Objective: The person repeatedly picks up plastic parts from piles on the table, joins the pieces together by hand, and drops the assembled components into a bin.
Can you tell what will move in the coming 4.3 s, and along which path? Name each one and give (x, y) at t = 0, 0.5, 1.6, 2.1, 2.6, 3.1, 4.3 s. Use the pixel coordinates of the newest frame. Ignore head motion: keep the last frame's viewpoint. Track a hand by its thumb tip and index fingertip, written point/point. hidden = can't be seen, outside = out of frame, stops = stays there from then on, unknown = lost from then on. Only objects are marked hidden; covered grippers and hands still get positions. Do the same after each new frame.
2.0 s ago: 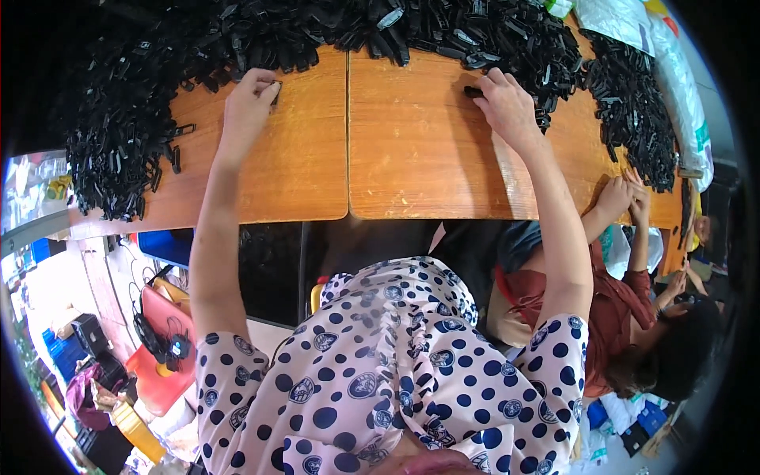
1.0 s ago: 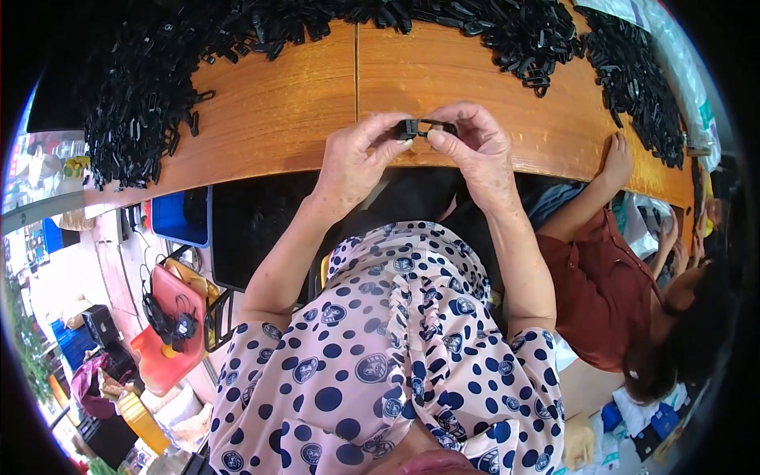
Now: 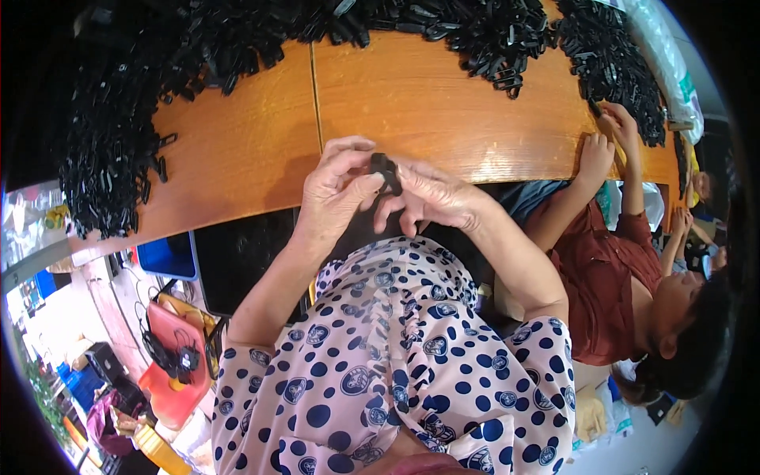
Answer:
black plastic clip body: (379, 165) (362, 150) hidden hidden hidden hidden hidden
black plastic slotted lever: (391, 182) (375, 167) hidden hidden hidden hidden hidden
black plastic clip body: hidden hidden (252, 56) (281, 99) (364, 143) (388, 177) (326, 220)
black plastic slotted lever: hidden hidden (430, 10) (450, 48) (399, 145) (405, 177) (336, 236)
left hand: (374, 175)/(376, 156) (360, 146)/(372, 140) (247, 63)/(249, 51) (281, 104)/(281, 94) (369, 157)/(369, 134) (383, 188)/(388, 166) (324, 222)/(339, 210)
right hand: (400, 166)/(368, 181) (403, 154)/(394, 146) (415, 16)/(424, 5) (464, 39)/(455, 36) (410, 143)/(401, 132) (411, 175)/(406, 171) (342, 225)/(330, 243)

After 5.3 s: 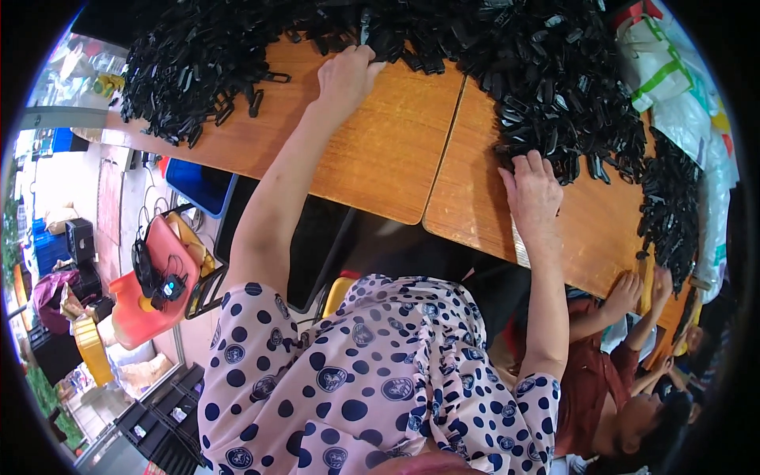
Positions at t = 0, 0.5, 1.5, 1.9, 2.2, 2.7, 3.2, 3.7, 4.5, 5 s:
black plastic clip body: (372, 56) (460, 164) (476, 226) (472, 241) (478, 226) (416, 158) hidden hidden hidden hidden
black plastic slotted lever: (508, 163) (491, 182) (490, 234) (482, 251) (484, 247) (424, 181) hidden hidden hidden hidden
black plastic clip body: hidden hidden hidden hidden hidden hidden (361, 57) (417, 163) (488, 225) (469, 254)
black plastic slotted lever: hidden hidden hidden hidden hidden hidden (556, 185) (556, 192) (513, 238) (479, 256)
left hand: (379, 67)/(371, 58) (453, 175)/(458, 156) (467, 233)/(476, 220) (465, 250)/(471, 236) (471, 235)/(476, 224) (427, 160)/(432, 160) (361, 63)/(355, 50) (424, 174)/(424, 160) (483, 238)/(487, 219) (462, 262)/(475, 249)
right hand: (508, 171)/(520, 165) (503, 188)/(496, 178) (497, 237)/(493, 238) (487, 248)/(481, 261) (501, 233)/(457, 237) (505, 232)/(523, 206) (558, 209)/(552, 195) (567, 206)/(562, 189) (507, 246)/(513, 230) (480, 258)/(485, 261)

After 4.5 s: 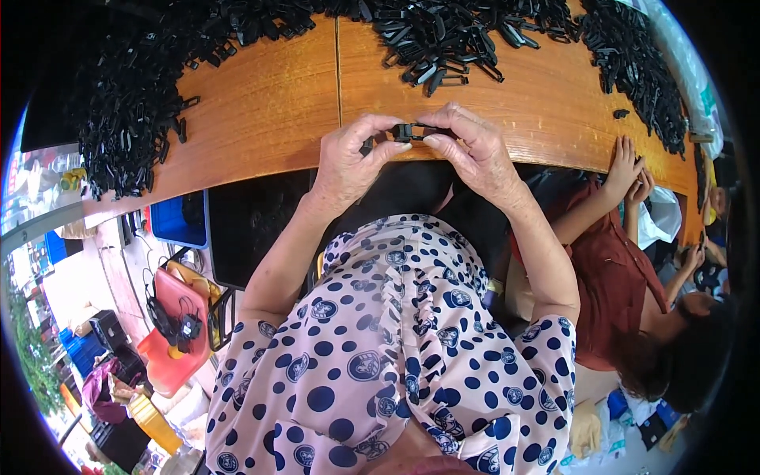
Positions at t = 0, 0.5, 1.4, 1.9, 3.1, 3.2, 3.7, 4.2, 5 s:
black plastic clip body: (401, 132) (393, 168) (332, 185) hidden hidden hidden hidden hidden hidden
black plastic slotted lever: (430, 131) (408, 167) (342, 194) hidden hidden hidden hidden hidden hidden
black plastic clip body: hidden hidden hidden hidden (391, 125) (391, 125) (396, 132) (403, 140) (408, 149)
black plastic slotted lever: hidden hidden hidden (500, 75) (471, 112) (469, 114) (428, 128) (423, 138) (413, 161)
left hand: (402, 147)/(396, 126) (392, 180)/(393, 159) (340, 190)/(352, 173) (231, 159)/(227, 153) (379, 130)/(389, 121) (380, 131)/(390, 118) (394, 145)/(392, 128) (399, 152)/(399, 133) (398, 160)/(400, 147)
right hand: (427, 141)/(425, 123) (408, 168)/(419, 170) (343, 190)/(330, 196) (497, 82)/(504, 68) (477, 115)/(471, 86) (474, 119)/(469, 89) (433, 129)/(434, 117) (428, 136)/(429, 129) (414, 149)/(390, 158)

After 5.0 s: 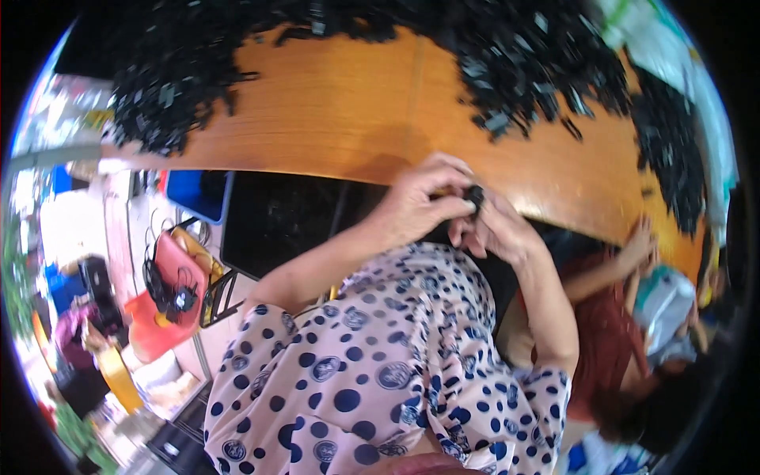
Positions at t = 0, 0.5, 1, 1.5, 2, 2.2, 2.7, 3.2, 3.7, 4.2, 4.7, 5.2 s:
black plastic clip body: hidden hidden (276, 33) (420, 132) (473, 171) (473, 175) (465, 202) (468, 201) (381, 213) hidden hidden hidden
black plastic slotted lever: (572, 129) (572, 129) (572, 129) (563, 147) (501, 181) (499, 184) (477, 205) (475, 219) (396, 226) hidden hidden hidden
black plastic slotted lever: hidden hidden hidden hidden hidden hidden hidden hidden hidden (522, 137) (539, 144) (496, 171)
black plastic clip body: hidden hidden hidden hidden hidden hidden hidden hidden hidden hidden (355, 51) (296, 66)
left hand: (462, 202)/(466, 190) (406, 122)/(414, 121) (276, 39)/(274, 28) (424, 141)/(424, 119) (469, 184)/(476, 163) (467, 187)/(476, 168) (459, 207)/(468, 193) (462, 211)/(469, 195) (384, 221)/(392, 212) (306, 94)/(302, 85) (347, 59)/(345, 45) (461, 176)/(471, 164)
right hand: (481, 197)/(451, 195) (449, 166)/(428, 175) (586, 150)/(593, 140) (560, 146)/(563, 132) (505, 181)/(506, 171) (505, 184)/(504, 175) (477, 203)/(481, 202) (482, 205)/(457, 207) (412, 226)/(404, 218) (523, 145)/(526, 135) (535, 148)/(542, 126) (496, 170)/(499, 165)

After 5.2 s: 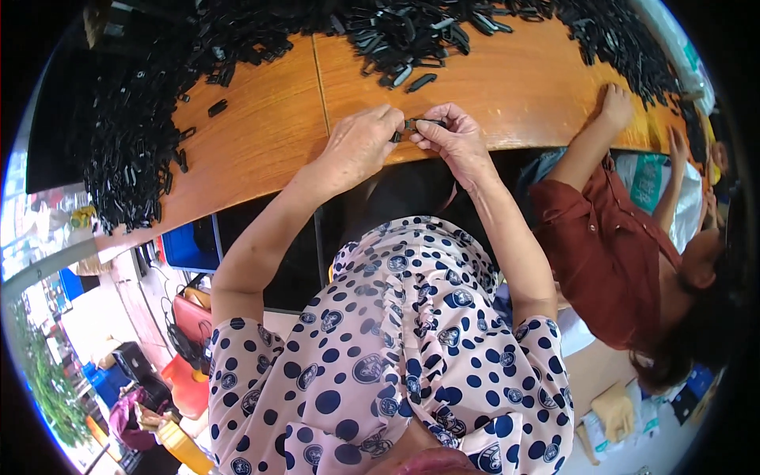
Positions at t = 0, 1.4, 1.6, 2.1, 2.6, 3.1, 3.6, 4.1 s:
black plastic clip body: (397, 133) (410, 159) (400, 137) (357, 142) hidden hidden hidden hidden
black plastic slotted lever: (424, 123) (425, 163) (410, 150) hidden hidden hidden hidden hidden
black plastic clip body: (217, 108) (217, 108) (217, 108) (217, 108) (220, 107) (353, 121) (406, 139) (400, 164)
black plastic slotted lever: (422, 82) (422, 82) (422, 82) (422, 82) (422, 85) (417, 110) (429, 142) (412, 164)
left hand: (390, 142)/(393, 127) (408, 165)/(406, 149) (400, 151)/(399, 137) (347, 143)/(357, 139) (221, 111)/(216, 102) (341, 116)/(349, 98) (406, 149)/(407, 127) (396, 176)/(399, 156)
right hand: (422, 122)/(426, 117) (424, 152)/(428, 157) (414, 138)/(399, 149) (370, 155)/(362, 164) (440, 90)/(434, 79) (431, 108)/(427, 102) (435, 140)/(428, 133) (415, 164)/(423, 162)

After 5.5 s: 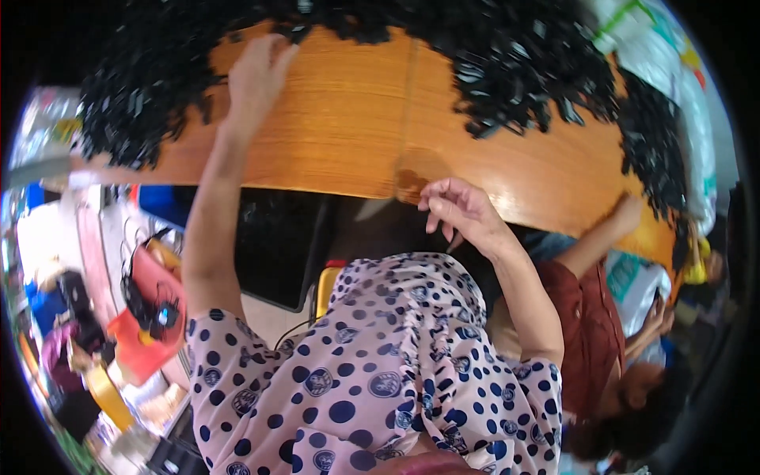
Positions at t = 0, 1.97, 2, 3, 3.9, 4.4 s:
black plastic clip body: hidden (465, 208) (464, 209) (458, 187) hidden hidden
black plastic slotted lever: hidden (479, 215) (478, 215) (459, 210) hidden hidden
black plastic clip body: hidden hidden hidden hidden (336, 49) (468, 172)
black plastic slotted lever: hidden (498, 143) (498, 143) (498, 143) (508, 144) (505, 183)
left hand: (294, 54)/(279, 44) (457, 215)/(470, 200) (456, 217)/(468, 202) (459, 193)/(470, 185) (329, 59)/(331, 48) (468, 184)/(470, 168)
right hand: (434, 201)/(427, 197) (488, 216)/(477, 215) (486, 218)/(476, 219) (473, 196)/(443, 210) (503, 153)/(504, 135) (510, 188)/(496, 179)

